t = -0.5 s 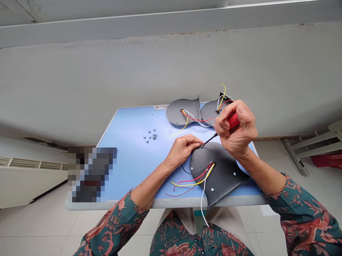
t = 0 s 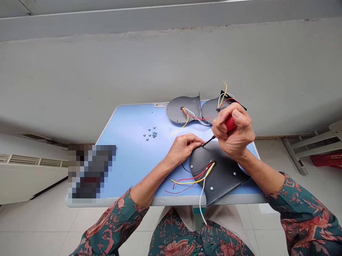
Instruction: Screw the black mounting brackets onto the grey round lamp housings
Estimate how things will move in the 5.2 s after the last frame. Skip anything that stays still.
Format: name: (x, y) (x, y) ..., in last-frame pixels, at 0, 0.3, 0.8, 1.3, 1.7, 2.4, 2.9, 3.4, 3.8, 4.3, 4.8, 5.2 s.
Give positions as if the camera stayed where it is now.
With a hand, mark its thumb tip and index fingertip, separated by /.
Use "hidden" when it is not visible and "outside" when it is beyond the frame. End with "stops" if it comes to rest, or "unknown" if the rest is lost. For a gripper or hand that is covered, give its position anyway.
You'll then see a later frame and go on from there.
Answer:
red-handled screwdriver: (226, 127) (227, 127) (226, 128) (224, 128) (216, 130) (237, 129) (226, 131) (254, 132) (247, 135) (248, 135) (237, 134) (211, 126)
left hand: (201, 143)/(205, 144) (200, 146)/(204, 145) (201, 145)/(205, 144) (201, 145)/(204, 143) (200, 144)/(206, 143) (205, 149)/(204, 147) (199, 146)/(204, 149) (199, 142)/(202, 142) (198, 142)/(203, 136) (199, 142)/(202, 138) (198, 140)/(204, 137) (201, 142)/(203, 142)
right hand: (231, 109)/(225, 122) (232, 109)/(227, 123) (233, 110)/(227, 124) (230, 110)/(222, 123) (218, 110)/(212, 124) (246, 103)/(239, 120) (216, 129)/(223, 126) (265, 122)/(270, 125) (257, 126)/(262, 129) (257, 125)/(263, 128) (232, 131)/(240, 127) (199, 129)/(209, 126)

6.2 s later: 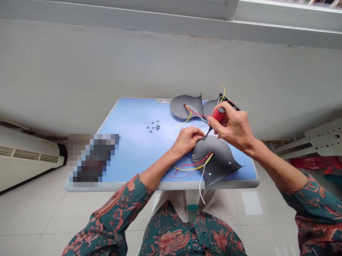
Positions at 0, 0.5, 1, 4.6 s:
red-handled screwdriver: (216, 119) (229, 133) (229, 134) (213, 124)
left hand: (200, 137)/(205, 137) (199, 138)/(204, 138) (200, 138)/(203, 138) (212, 140)/(210, 139)
right hand: (209, 119)/(215, 119) (225, 129)/(231, 129) (226, 131)/(232, 131) (203, 131)/(217, 130)

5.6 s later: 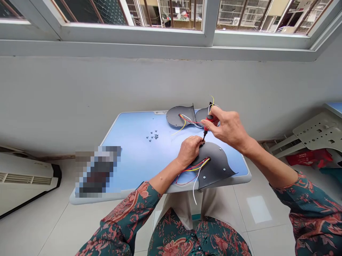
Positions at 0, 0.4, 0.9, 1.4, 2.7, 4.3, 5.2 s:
red-handled screwdriver: (208, 126) (205, 127) (206, 128) (205, 127) (214, 125) (187, 114) (202, 115)
grey lamp housing with black bracket: (212, 164) (212, 164) (212, 164) (212, 164) (184, 134) (126, 120) (126, 121)
grey lamp housing with black bracket: (180, 116) (180, 116) (180, 116) (180, 116) hidden (184, 124) (192, 133)
left hand: (200, 142)/(204, 145) (200, 143)/(203, 146) (200, 141)/(201, 145) (200, 141)/(202, 145) (167, 129)/(167, 125) (122, 126)/(115, 123) (188, 144)/(192, 143)
right hand: (204, 122)/(210, 125) (208, 127)/(202, 126) (205, 126)/(202, 124) (203, 122)/(203, 123) (185, 123)/(195, 124) (191, 119)/(191, 121) (205, 123)/(206, 126)

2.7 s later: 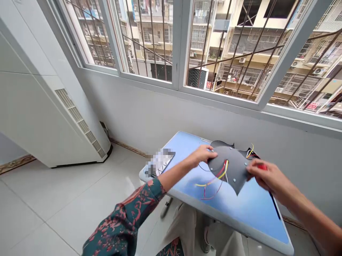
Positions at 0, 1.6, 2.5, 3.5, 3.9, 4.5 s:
red-handled screwdriver: (262, 167) (229, 151) (248, 156) (257, 198) (257, 203) (256, 198)
grey lamp housing with black bracket: (229, 164) (183, 138) stops
grey lamp housing with black bracket: hidden (223, 157) (233, 167) (231, 194) stops
left hand: (216, 156)/(215, 153) (181, 141)/(177, 137) (228, 174)/(229, 176) (219, 214)/(230, 200) (230, 222)/(232, 182) (228, 218)/(231, 185)
right hand: (239, 157)/(244, 161) (231, 156)/(230, 157) (249, 163)/(249, 166) (251, 198)/(251, 201) (253, 203)/(250, 201) (255, 201)/(247, 196)

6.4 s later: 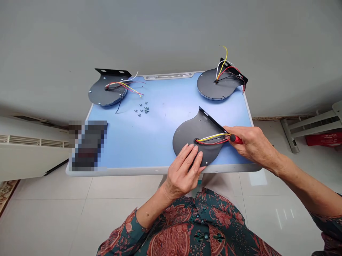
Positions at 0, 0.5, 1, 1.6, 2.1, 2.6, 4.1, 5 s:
red-handled screwdriver: (234, 139) (235, 138) (235, 139) (236, 141) (236, 142) (248, 141) (217, 143) (242, 169)
right hand: (229, 138)/(223, 139) (231, 138)/(220, 134) (232, 138)/(219, 134) (232, 139)/(220, 135) (234, 139)/(220, 133) (236, 138)/(228, 125) (205, 140)/(208, 145) (213, 163)/(209, 162)

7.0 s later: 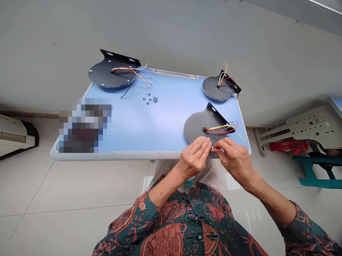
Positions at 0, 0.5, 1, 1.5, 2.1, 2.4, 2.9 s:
red-handled screwdriver: hidden hidden hidden (254, 148) (244, 144) (241, 143) (232, 144)
right hand: (213, 147)/(215, 150) (215, 146)/(214, 151) (215, 146)/(212, 149) (287, 123)/(261, 139) (279, 116)/(253, 138) (273, 115)/(251, 138) (249, 121)/(236, 136)

